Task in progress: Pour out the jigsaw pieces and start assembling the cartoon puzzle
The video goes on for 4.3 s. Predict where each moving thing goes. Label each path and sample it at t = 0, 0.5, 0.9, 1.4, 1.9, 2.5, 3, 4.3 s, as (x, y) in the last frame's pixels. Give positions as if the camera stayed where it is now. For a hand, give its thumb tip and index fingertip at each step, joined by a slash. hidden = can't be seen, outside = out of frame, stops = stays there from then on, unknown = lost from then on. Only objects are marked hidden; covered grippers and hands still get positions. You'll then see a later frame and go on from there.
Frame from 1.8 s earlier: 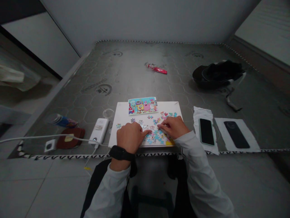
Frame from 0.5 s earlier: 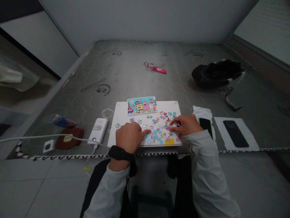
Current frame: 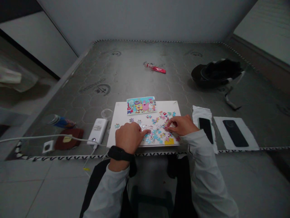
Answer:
pink jigsaw piece: (166, 128) (162, 123) (160, 124) (159, 125) (161, 121) stops
right hand: (166, 128)/(168, 128) (161, 122)/(163, 123) (159, 125)/(162, 122) (158, 125)/(162, 125) (160, 120)/(165, 121) (162, 118)/(164, 125) (165, 118)/(167, 125) (171, 122)/(172, 123)

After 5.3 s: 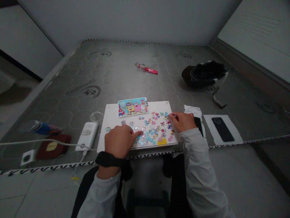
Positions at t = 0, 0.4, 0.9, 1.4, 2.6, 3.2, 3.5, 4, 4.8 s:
left hand: (142, 131)/(131, 138) (141, 132)/(131, 138) (141, 131)/(131, 138) (141, 131)/(131, 138) (129, 125)/(125, 131) (126, 129)/(128, 127) (126, 129)/(129, 127) (127, 128)/(129, 127) (129, 126)/(129, 127)
right hand: (170, 116)/(169, 118) (169, 115)/(168, 116) (166, 116)/(166, 119) (157, 120)/(154, 118) (153, 122)/(149, 118) (154, 124)/(146, 122) (156, 125)/(148, 124) (160, 121)/(153, 121) (164, 120)/(156, 114)

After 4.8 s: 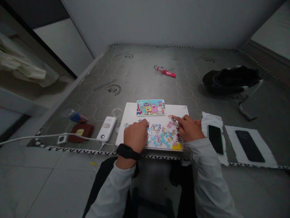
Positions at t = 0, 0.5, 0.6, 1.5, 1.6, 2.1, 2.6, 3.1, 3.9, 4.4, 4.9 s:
light blue patterned jigsaw piece: (126, 125) (126, 125) (126, 125) (126, 125) (126, 125) (126, 125) (126, 125) (126, 126) (132, 129) (137, 132) hidden
left hand: (146, 125)/(146, 126) (146, 125)/(146, 126) (146, 125)/(145, 126) (146, 125)/(145, 127) (146, 125)/(145, 127) (140, 122)/(139, 125) (125, 119)/(125, 122) (124, 122)/(121, 124) (132, 129)/(128, 127) (135, 135)/(135, 133) (136, 139)/(134, 138)
right hand: (181, 124)/(172, 117) (183, 126)/(172, 119) (183, 126)/(172, 120) (194, 126)/(183, 121) (193, 126)/(183, 121) (194, 127)/(183, 123) (191, 125)/(182, 125) (184, 125)/(178, 124) unknown

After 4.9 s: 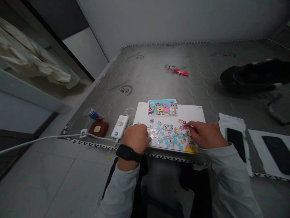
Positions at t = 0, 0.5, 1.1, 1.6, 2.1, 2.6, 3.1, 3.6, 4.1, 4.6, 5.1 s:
yellow and white jigsaw piece: hidden hidden hidden hidden hidden hidden (203, 142) (201, 138) (200, 138) (195, 132) (180, 132)
left hand: (148, 138)/(145, 137) (150, 137)/(147, 136) (150, 137)/(148, 136) (151, 137)/(149, 136) (152, 135)/(151, 135) (151, 134)/(149, 134) (150, 133)/(147, 133) (148, 131)/(145, 132) (153, 142)/(149, 141) (160, 138)/(155, 138) (153, 133)/(151, 129)
right hand: (190, 128)/(184, 126) (191, 128)/(185, 127) (195, 127)/(190, 126) (195, 128)/(192, 127) (195, 134)/(193, 132) (206, 132)/(204, 130) (201, 141)/(206, 137) (200, 140)/(205, 140) (199, 140)/(203, 138) (196, 132)/(193, 132) (184, 132)/(179, 131)

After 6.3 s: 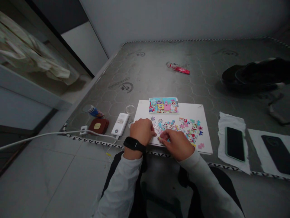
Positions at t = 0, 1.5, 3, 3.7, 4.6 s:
right hand: (161, 140)/(161, 139) (157, 139)/(160, 141) (164, 135)/(166, 137) (179, 128)/(182, 132) (185, 126)/(189, 129)

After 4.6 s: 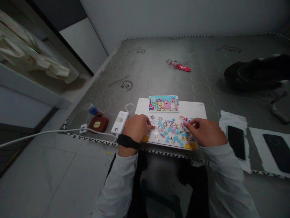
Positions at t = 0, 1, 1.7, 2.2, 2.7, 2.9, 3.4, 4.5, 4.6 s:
multicolored jigsaw piece: (184, 124) (173, 127) (161, 133) (157, 136) stops
left hand: (154, 127)/(149, 127) (152, 128)/(150, 126) (152, 137)/(149, 137) (151, 137)/(150, 137) (151, 137)/(151, 137) (152, 138)/(152, 136) (153, 135)/(152, 135) (147, 135)/(144, 134) (145, 132)/(141, 131)
right hand: (185, 124)/(189, 128) (174, 126)/(176, 130) (163, 133)/(165, 135) (158, 136)/(161, 137) (158, 136)/(161, 137) (159, 136)/(161, 137) (157, 136)/(161, 137) (195, 122)/(200, 124) (197, 123)/(201, 125)

